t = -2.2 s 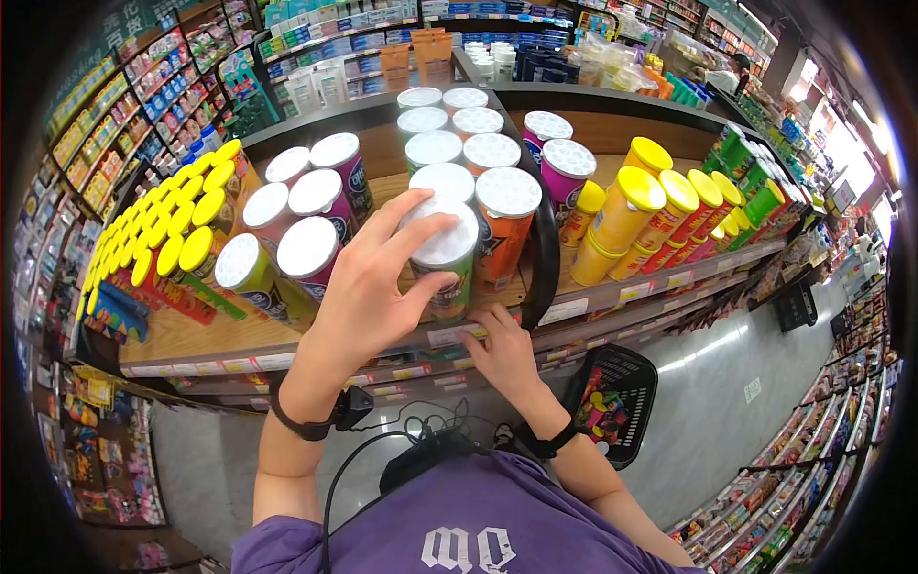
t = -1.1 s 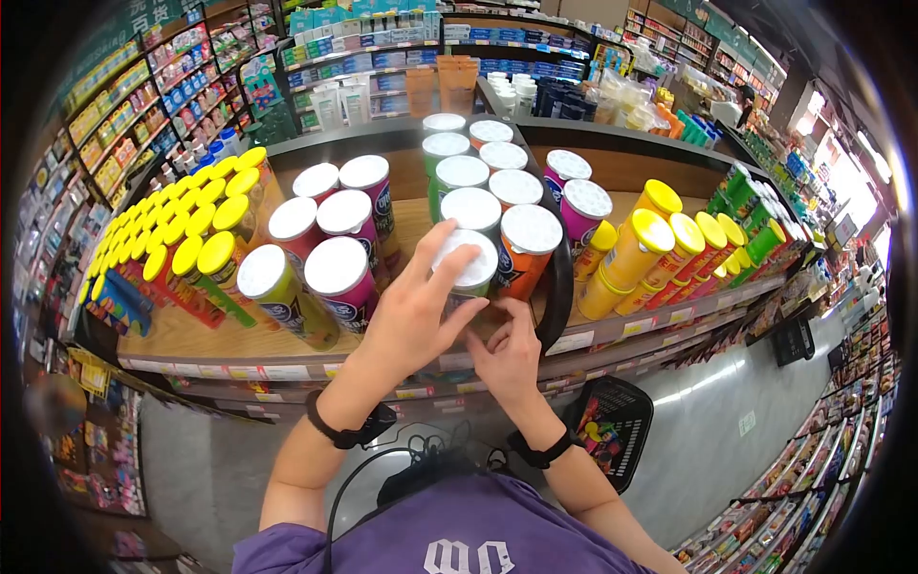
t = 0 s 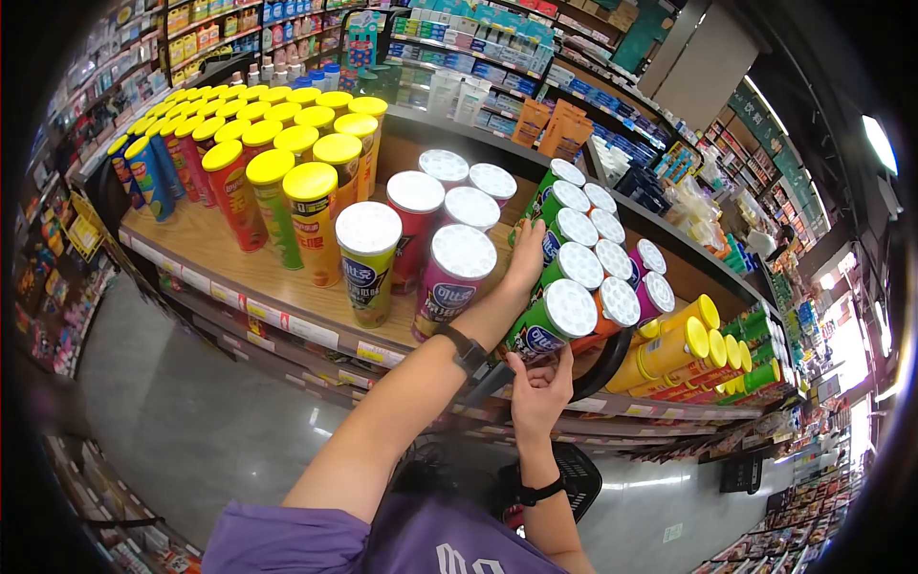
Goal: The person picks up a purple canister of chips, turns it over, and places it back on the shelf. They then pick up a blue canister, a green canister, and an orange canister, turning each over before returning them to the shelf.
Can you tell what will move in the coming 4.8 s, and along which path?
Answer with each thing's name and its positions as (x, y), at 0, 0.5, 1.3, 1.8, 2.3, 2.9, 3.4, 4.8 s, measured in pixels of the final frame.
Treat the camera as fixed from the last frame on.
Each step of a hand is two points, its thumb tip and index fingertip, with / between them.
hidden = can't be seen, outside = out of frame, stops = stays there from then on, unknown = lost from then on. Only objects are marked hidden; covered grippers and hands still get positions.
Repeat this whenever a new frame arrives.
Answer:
left hand: (535, 222)/(529, 218) (529, 223)/(545, 228) (532, 278)/(534, 270) (537, 308)/(530, 287) (410, 417)/(433, 395) (381, 408)/(390, 410) (440, 460)/(441, 459) (388, 274)/(335, 229)
right hand: (513, 357)/(560, 337) (518, 357)/(563, 339) (522, 365)/(569, 344) (523, 366)/(576, 342) (549, 428)/(568, 412) (531, 498)/(536, 498) (522, 557)/(520, 559) (539, 546)/(536, 546)

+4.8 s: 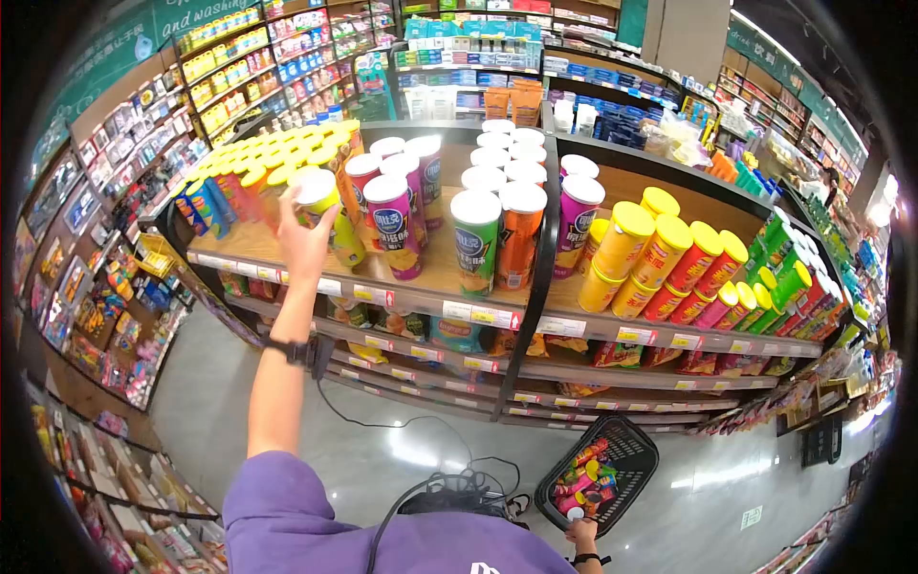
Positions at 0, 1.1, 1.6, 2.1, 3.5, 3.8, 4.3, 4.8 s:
tall yellow-green chip canister with white lid: (327, 215) (432, 230) (430, 238) (431, 240) hidden hidden hidden (436, 237)
short orange chip canister with white lid: (575, 514) (575, 514) (575, 514) (575, 514) (580, 512) (591, 509) (653, 490) (639, 488)
left hand: (335, 207)/(301, 186) (427, 219)/(419, 190) (422, 216)/(416, 185) (428, 225)/(427, 190) (445, 429)/(434, 429) (496, 436)/(489, 436) (525, 449)/(522, 445) (533, 457)/(536, 450)
right hand: (574, 520)/(573, 521) (553, 535)/(552, 536) (557, 535)/(555, 535) (573, 529)/(570, 529) (565, 509)/(575, 506) (577, 510)/(588, 504) (634, 506)/(658, 498) (621, 513)/(660, 500)

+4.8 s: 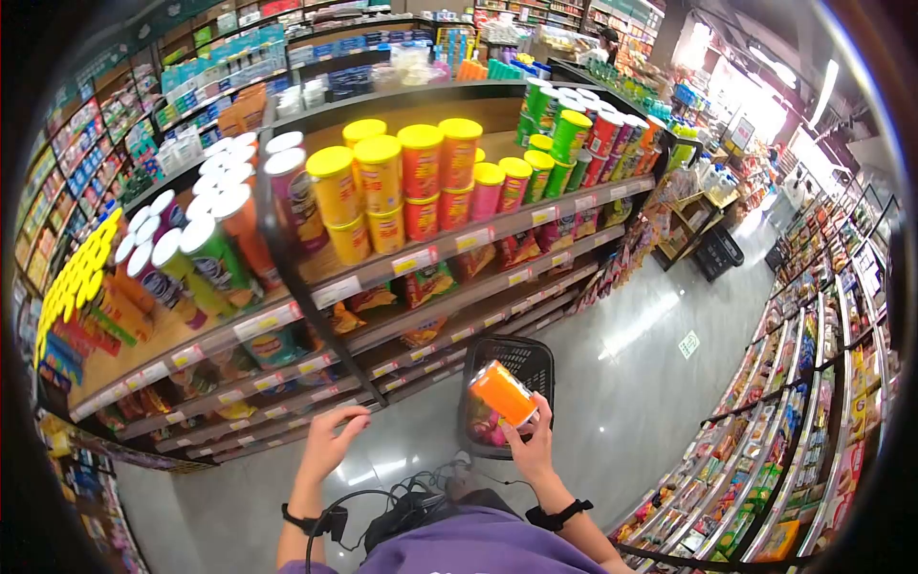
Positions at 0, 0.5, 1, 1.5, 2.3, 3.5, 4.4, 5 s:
short orange chip canister with white lid: (505, 395) (413, 463) (410, 441) (514, 367) (516, 329) hidden (561, 275) (680, 165)
left hand: (365, 422)/(366, 414) (382, 483)/(379, 435) (393, 471)/(373, 428) (501, 383)/(496, 340) (503, 346)/(485, 298) unknown
right hand: (505, 426)/(535, 394) (439, 490)/(456, 428) (458, 459)/(468, 414) (356, 559)/(330, 523) outside unknown

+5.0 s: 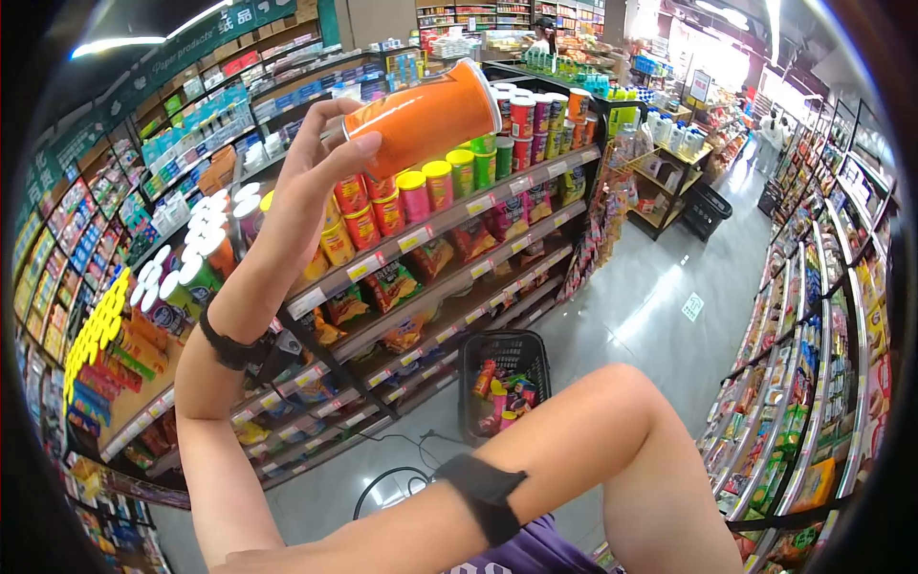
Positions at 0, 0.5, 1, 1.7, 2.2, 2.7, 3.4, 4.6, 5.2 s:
short orange chip canister with white lid: (423, 118) hidden hidden (386, 377) (349, 413) (331, 418) (366, 411) (677, 312) (657, 263)

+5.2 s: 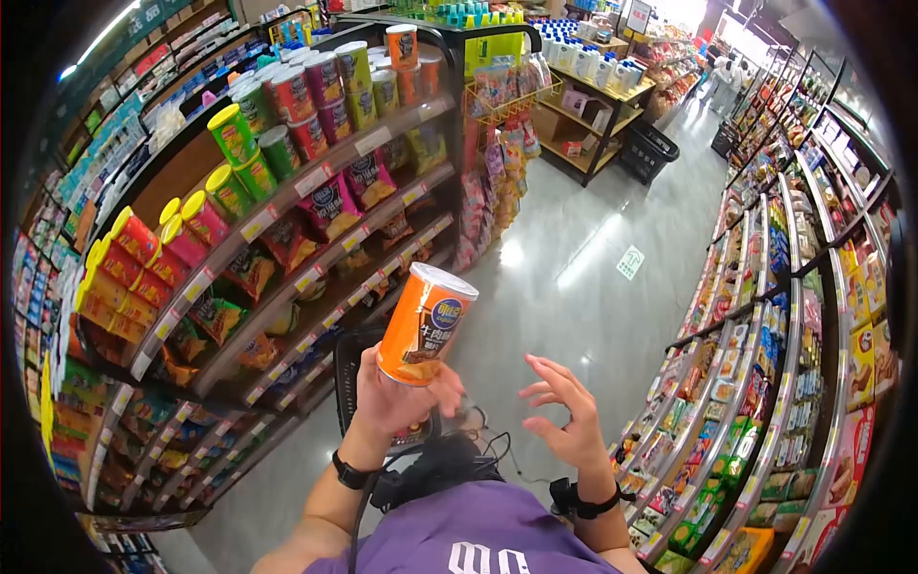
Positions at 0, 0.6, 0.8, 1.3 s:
short orange chip canister with white lid: (426, 324) (433, 198) (460, 187) (439, 182)
left hand: (376, 338)/(444, 336) (406, 221)/(424, 201) (446, 231)/(438, 178) (423, 225)/(412, 172)
right hand: (522, 419)/(535, 360) (530, 252)/(522, 206) (521, 224)/(512, 184) (466, 178)/(460, 160)

